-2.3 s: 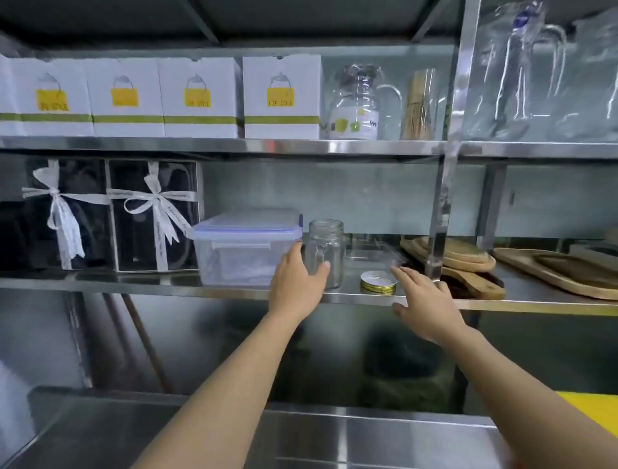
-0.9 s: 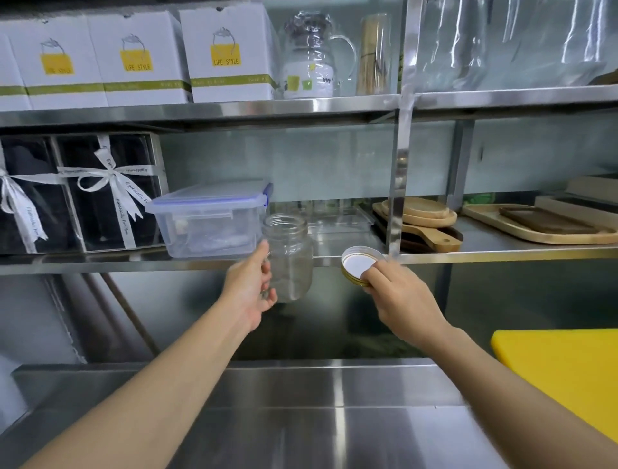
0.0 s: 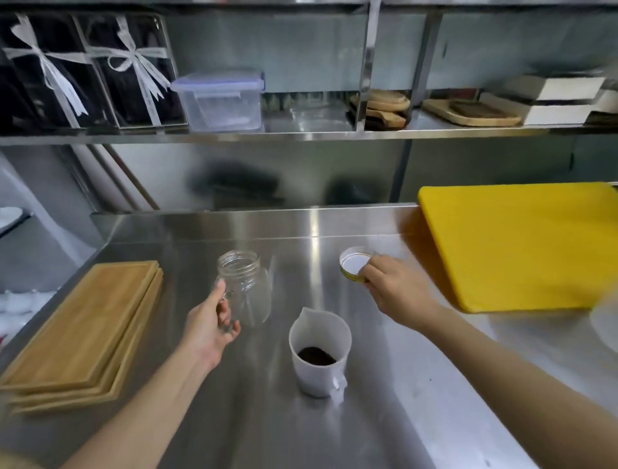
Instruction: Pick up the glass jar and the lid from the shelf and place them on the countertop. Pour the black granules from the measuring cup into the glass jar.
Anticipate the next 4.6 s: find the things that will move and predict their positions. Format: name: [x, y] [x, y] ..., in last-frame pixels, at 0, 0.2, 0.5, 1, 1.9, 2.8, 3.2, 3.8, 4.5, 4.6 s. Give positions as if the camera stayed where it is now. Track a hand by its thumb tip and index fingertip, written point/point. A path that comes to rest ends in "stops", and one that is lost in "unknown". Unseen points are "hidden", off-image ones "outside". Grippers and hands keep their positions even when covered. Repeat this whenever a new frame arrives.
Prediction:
glass jar with handle: [245, 288] [249, 318] [251, 349] [253, 355] [249, 357] [268, 373] [277, 382] [279, 381] [276, 385] [275, 386]
gold metal jar lid: [356, 263] [365, 309] [373, 347] [378, 372] hidden [377, 381] stops
translucent plastic measuring cup: [320, 352] [320, 352] [320, 352] [320, 352] [322, 355] [343, 326] [322, 312] [302, 314] [295, 316] [291, 319]
left hand: [227, 280]/[223, 304] [230, 311]/[226, 335] [233, 346]/[231, 371] [237, 359]/[240, 381] [239, 361]/[240, 392] [255, 380]/[244, 424] [263, 392]/[254, 434] [265, 389]/[253, 431] [263, 394]/[251, 433] [263, 394]/[251, 433]
right hand: [375, 288]/[370, 277] [383, 341]/[376, 328] [393, 393]/[381, 371] [394, 422]/[386, 405] [338, 363]/[349, 381] [363, 284]/[378, 316] [320, 265]/[342, 288] [290, 272]/[317, 289] [280, 273]/[303, 292] [272, 275]/[295, 293]

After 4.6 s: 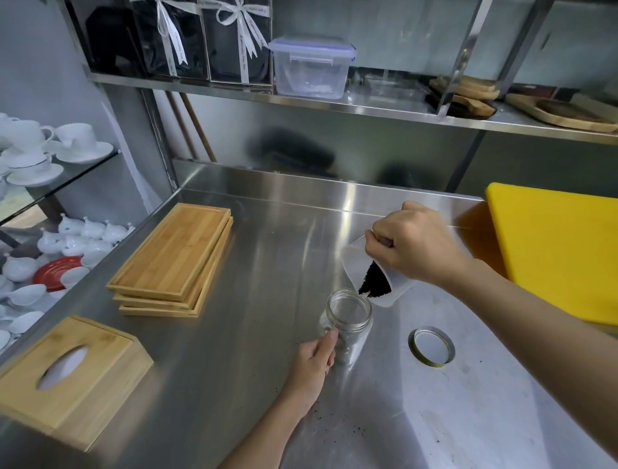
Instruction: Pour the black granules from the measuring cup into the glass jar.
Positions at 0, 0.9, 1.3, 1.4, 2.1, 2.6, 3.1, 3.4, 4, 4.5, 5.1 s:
translucent plastic measuring cup: [378, 270] [370, 273] [367, 274] [366, 274] stops
right hand: [375, 225]/[398, 243] [361, 234]/[383, 252] [358, 238]/[379, 255] [357, 238]/[378, 255] [350, 249]/[372, 264] [352, 253]/[373, 269] [352, 255]/[373, 271] [354, 255]/[374, 272] [351, 257]/[373, 274] [351, 257]/[374, 274] [347, 261]/[370, 279]

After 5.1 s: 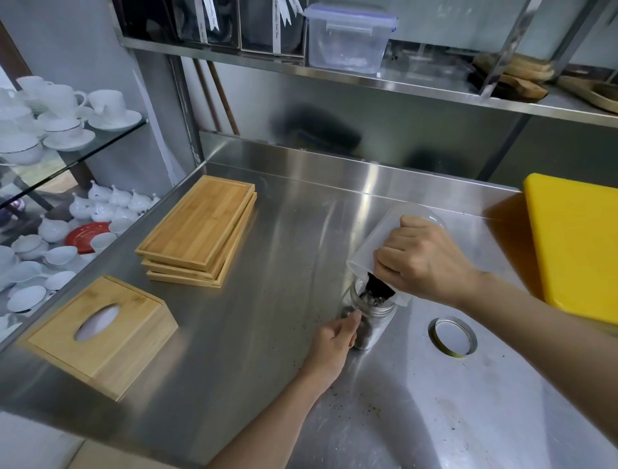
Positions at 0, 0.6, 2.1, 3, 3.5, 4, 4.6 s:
right hand: [378, 243]/[401, 262] [377, 245]/[401, 265] [374, 250]/[397, 263] [377, 251]/[402, 265] [376, 257]/[399, 268] [372, 256]/[395, 269] [372, 261]/[394, 272]

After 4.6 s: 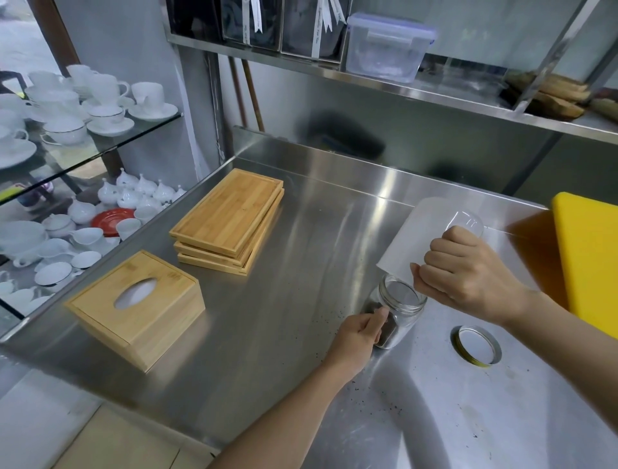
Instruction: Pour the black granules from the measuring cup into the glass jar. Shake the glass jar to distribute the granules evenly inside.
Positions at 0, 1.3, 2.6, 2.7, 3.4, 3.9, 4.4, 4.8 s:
glass jar with handle: [397, 311] [396, 309] [397, 303] [398, 305] [402, 306] [399, 295] [411, 303] [385, 294]
translucent plastic measuring cup: [425, 242] [445, 247] [454, 261] stops
left hand: [386, 308]/[369, 340] [389, 309]/[369, 336] [387, 306]/[384, 337] [387, 306]/[385, 336] [389, 294]/[392, 296] [349, 238]/[363, 240] [397, 263]/[411, 278] [394, 273]/[408, 283]
right hand: [411, 255]/[430, 268] [486, 227]/[480, 253] [428, 298]/[434, 280] [405, 314]/[417, 283] [379, 326]/[408, 286] [384, 318]/[407, 268] [389, 325]/[417, 273] [383, 327]/[394, 260]

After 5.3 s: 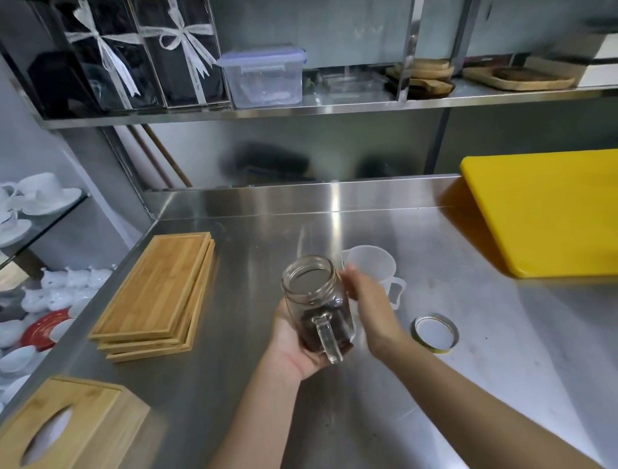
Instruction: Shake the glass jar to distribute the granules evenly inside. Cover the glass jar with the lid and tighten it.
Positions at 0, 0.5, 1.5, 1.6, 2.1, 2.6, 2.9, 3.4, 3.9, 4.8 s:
glass jar with handle: [319, 305] [331, 311] [336, 345] [337, 346] [335, 347] [335, 347] [336, 347] [338, 348] stops
gold metal jar lid: [436, 333] [436, 333] [436, 333] [436, 333] [429, 326] [441, 286] [429, 259] [371, 287] [340, 318] [335, 326]
left hand: [317, 287]/[343, 298] [313, 292]/[343, 300] [315, 311]/[331, 322] [314, 315]/[329, 317] [315, 318]/[328, 319] [314, 319]/[326, 318] [315, 318]/[326, 319] [314, 316]/[325, 321] [314, 318]/[326, 326] [362, 366]/[330, 313]
right hand: [343, 264]/[329, 283] [352, 279]/[331, 291] [358, 311]/[352, 315] [367, 312]/[365, 317] [413, 332]/[432, 306] [418, 282]/[446, 251] [400, 252]/[431, 240] [360, 303]/[389, 296] [337, 342]/[343, 310] [340, 350]/[310, 310]

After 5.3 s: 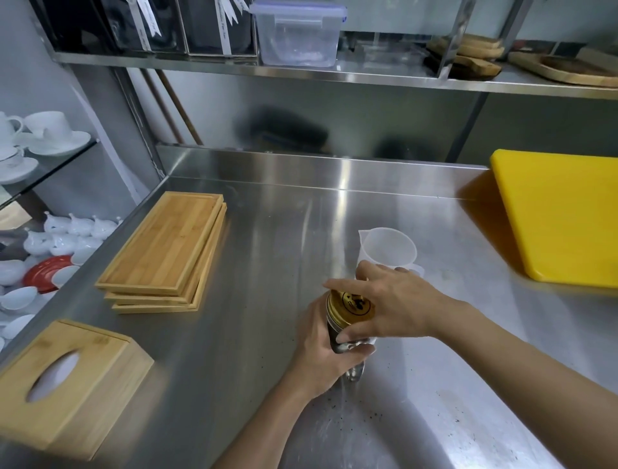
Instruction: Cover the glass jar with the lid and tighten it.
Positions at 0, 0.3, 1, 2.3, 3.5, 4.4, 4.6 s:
glass jar with handle: [350, 334] [351, 333] [350, 334] [352, 336] [350, 334] [346, 338] [344, 346]
gold metal jar lid: [351, 305] [352, 306] [350, 307] [353, 309] [354, 308] [351, 314] [349, 318]
left hand: [376, 346]/[345, 295] [376, 346]/[343, 291] [374, 345]/[341, 294] [374, 341]/[348, 297] [376, 345]/[350, 295] [345, 361]/[359, 316] [335, 359]/[351, 338]
right hand: [337, 334]/[318, 275] [356, 328]/[317, 286] [360, 325]/[314, 295] [335, 330]/[349, 283] [363, 329]/[317, 296] [342, 349]/[323, 298] [333, 347]/[332, 305]

